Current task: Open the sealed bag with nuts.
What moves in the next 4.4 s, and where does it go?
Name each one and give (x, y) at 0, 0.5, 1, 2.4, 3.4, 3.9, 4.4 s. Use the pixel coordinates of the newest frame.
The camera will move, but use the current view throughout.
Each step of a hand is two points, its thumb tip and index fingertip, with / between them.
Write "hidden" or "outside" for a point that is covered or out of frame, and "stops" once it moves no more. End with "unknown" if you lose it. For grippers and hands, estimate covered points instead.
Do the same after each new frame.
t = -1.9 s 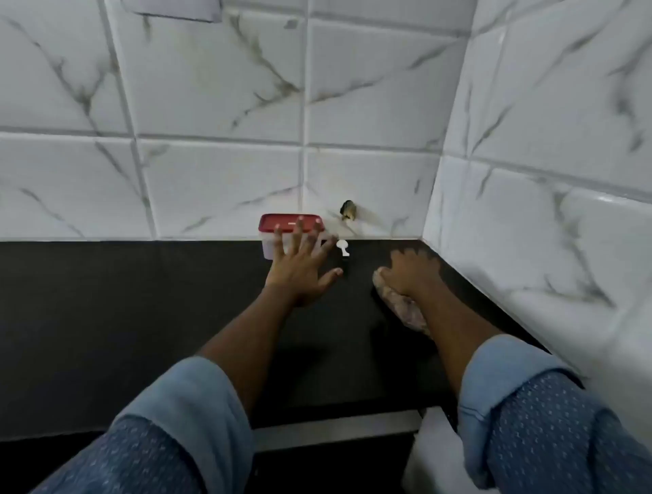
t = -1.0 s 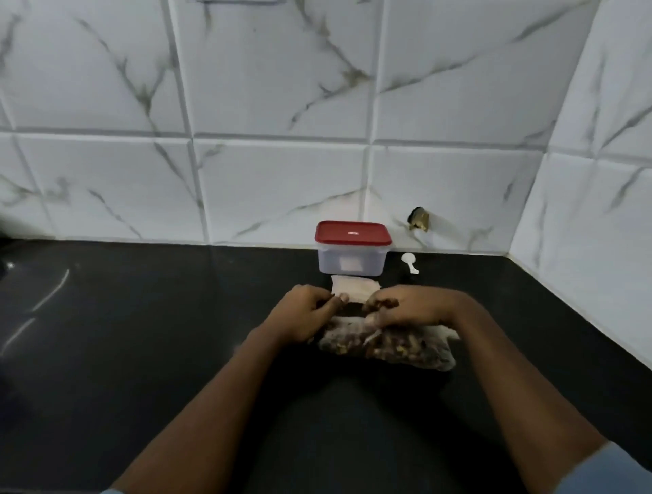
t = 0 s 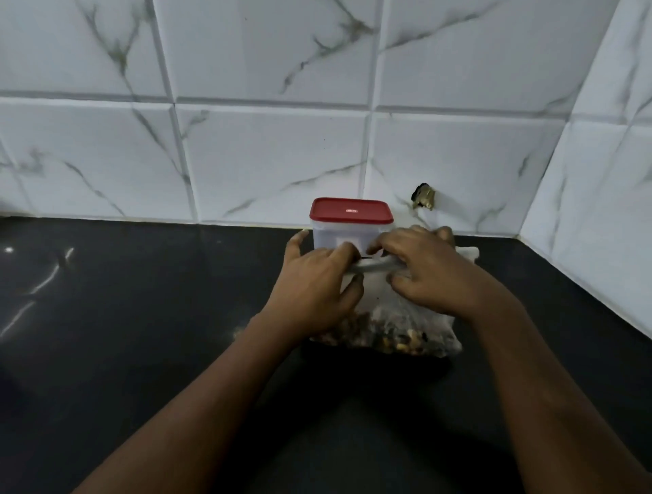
clear zip bag of nuts: (389, 311) (391, 320) (397, 328) (384, 324) (378, 327) (386, 330) (381, 343)
left hand: (360, 278)/(351, 268) (399, 272)/(390, 269) (457, 235)/(410, 235) (313, 244)/(324, 231) (349, 234)/(350, 251) (305, 269)/(322, 266) (321, 266)/(312, 270)
right hand: (384, 272)/(367, 254) (425, 263)/(402, 246) (443, 198)/(440, 192) (469, 238)/(480, 224) (428, 267)/(424, 278) (468, 302)/(456, 291) (464, 314)/(455, 315)

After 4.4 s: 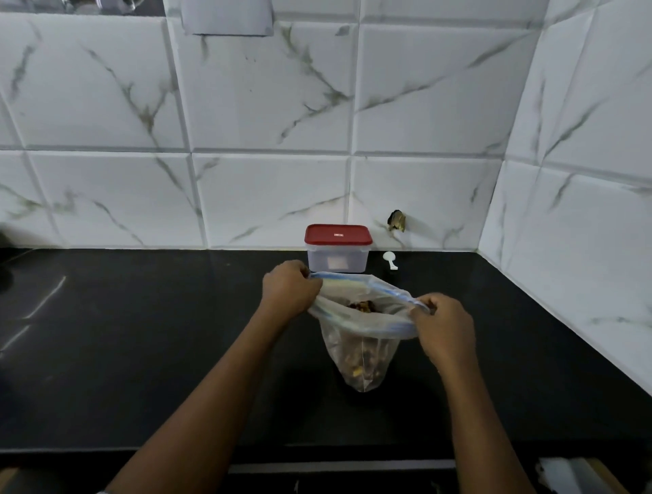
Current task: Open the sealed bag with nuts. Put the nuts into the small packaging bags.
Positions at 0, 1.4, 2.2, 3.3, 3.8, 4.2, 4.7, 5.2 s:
clear zip bag of nuts: (362, 331) (360, 346) (362, 328) (359, 344) (388, 334) (391, 329) (377, 328) (364, 327)
left hand: (317, 278)/(310, 281) (350, 313)/(326, 333) (315, 316)/(332, 318) (315, 320)/(307, 320) (353, 290)/(351, 278) (361, 295)/(357, 304) (339, 304)/(351, 295) (332, 291)/(326, 303)
right hand: (418, 307)/(412, 308) (357, 311)/(358, 312) (407, 300)/(403, 306) (409, 328)/(404, 337) (391, 295)/(391, 303) (381, 284)/(388, 293) (374, 283)/(375, 295) (373, 296)/(374, 286)

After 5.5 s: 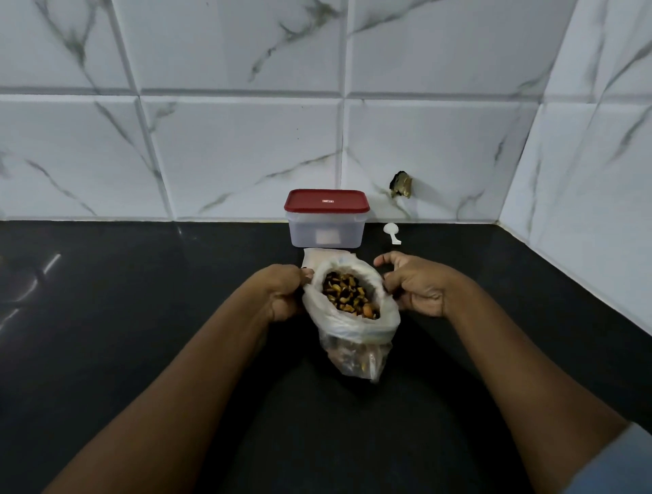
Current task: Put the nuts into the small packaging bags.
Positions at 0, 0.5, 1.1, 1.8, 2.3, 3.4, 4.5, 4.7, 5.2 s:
clear zip bag of nuts: (352, 315) (353, 318) (350, 316) (350, 322) (350, 326) (354, 328) (365, 329) stops
left hand: (310, 280)/(323, 280) (316, 337)/(339, 317) (324, 348)/(317, 346) (321, 278)/(313, 293) (315, 271)/(325, 281) (316, 298)/(299, 314) (322, 349)/(350, 313) (344, 379)/(358, 355) (348, 396)/(355, 383)
right hand: (385, 294)/(368, 269) (398, 337)/(364, 325) (393, 346)/(386, 340) (365, 276)/(367, 277) (356, 272)/(354, 288) (376, 297)/(399, 317) (423, 332)/(403, 318) (406, 373)/(381, 351) (392, 397)/(383, 388)

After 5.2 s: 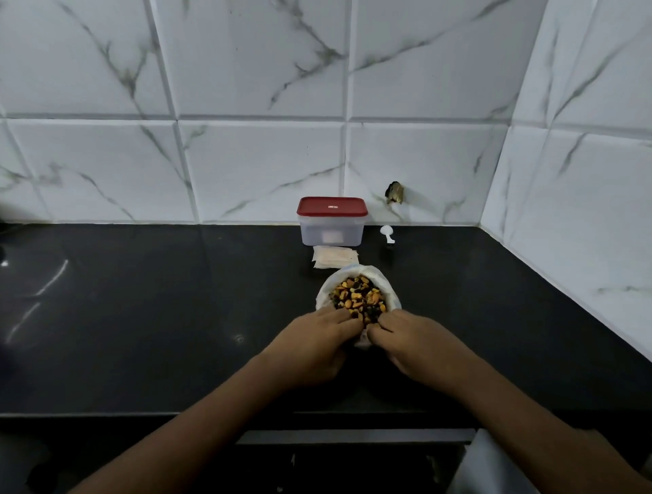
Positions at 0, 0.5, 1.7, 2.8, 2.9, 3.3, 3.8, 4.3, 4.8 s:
small white plastic scoop: (387, 233) (387, 233) (385, 227) (369, 267) (367, 269) (365, 271) (369, 277) (362, 277) (362, 277)
left hand: (350, 346)/(355, 337) (340, 271)/(336, 269) (324, 247)/(329, 262) (336, 258)/(339, 260) (338, 260)/(341, 262) (334, 254)/(337, 257) (329, 247)/(328, 266) (298, 243)/(302, 241) (310, 251)/(309, 241)
right hand: (382, 349)/(375, 341) (379, 277)/(379, 285) (390, 242)/(391, 238) (374, 260)/(372, 263) (370, 263)/(365, 268) (377, 260)/(373, 263) (383, 270)/(381, 279) (352, 236)/(341, 234) (350, 251)/(349, 252)

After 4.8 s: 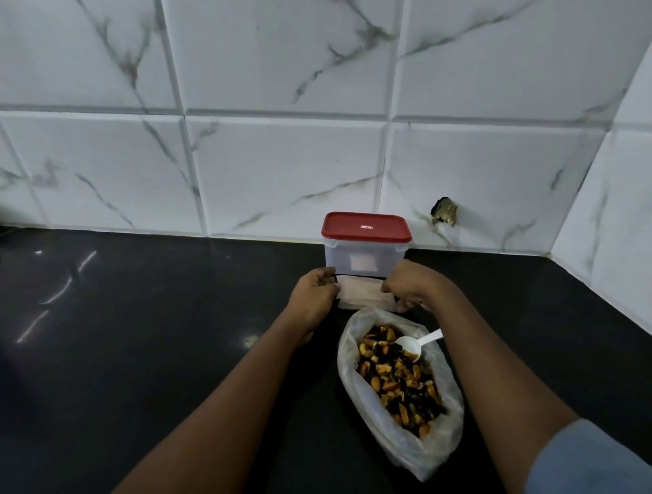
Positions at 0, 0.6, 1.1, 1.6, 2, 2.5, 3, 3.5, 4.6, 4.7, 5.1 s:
small translucent packaging bag: (364, 291) (336, 289) (319, 254) (334, 239) (332, 248) (358, 261) (356, 262) (345, 256) (347, 251) stops
left hand: (335, 286)/(334, 271) (306, 291)/(307, 272) (301, 258)/(289, 237) (344, 244)/(333, 226) (347, 254)/(334, 235) (351, 260)/(328, 234) (353, 258)/(337, 223) (317, 244)/(322, 245) (316, 251)/(303, 235) (316, 255)/(307, 239) (321, 258)/(307, 231)
right hand: (388, 289)/(386, 289) (368, 287)/(362, 284) (381, 246)/(373, 241) (342, 255)/(343, 245) (347, 260)/(344, 253) (380, 252)/(369, 243) (365, 254)/(360, 241) (363, 258)/(356, 257) (364, 256)/(365, 248) (364, 255)/(368, 248) (370, 251)/(372, 245)

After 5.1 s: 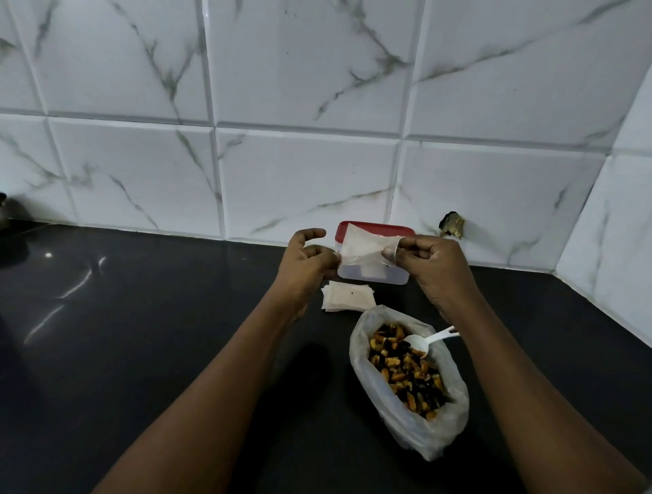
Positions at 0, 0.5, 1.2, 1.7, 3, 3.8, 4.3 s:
small white plastic scoop: (427, 340) (427, 340) (427, 340) (429, 330) (414, 304) (403, 319) (416, 328)
small translucent packaging bag: (367, 249) (356, 276) (347, 293) (354, 306) (351, 298) stops
left hand: (338, 257)/(325, 233) (371, 283)/(365, 262) (372, 311)/(359, 286) (380, 323)/(369, 300) (369, 309)/(360, 294) stops
right hand: (384, 250)/(386, 245) (363, 266)/(354, 258) (432, 316)/(425, 303) (448, 321)/(445, 324) (428, 295)/(424, 296) (415, 312)/(410, 317) (427, 312)/(423, 316)

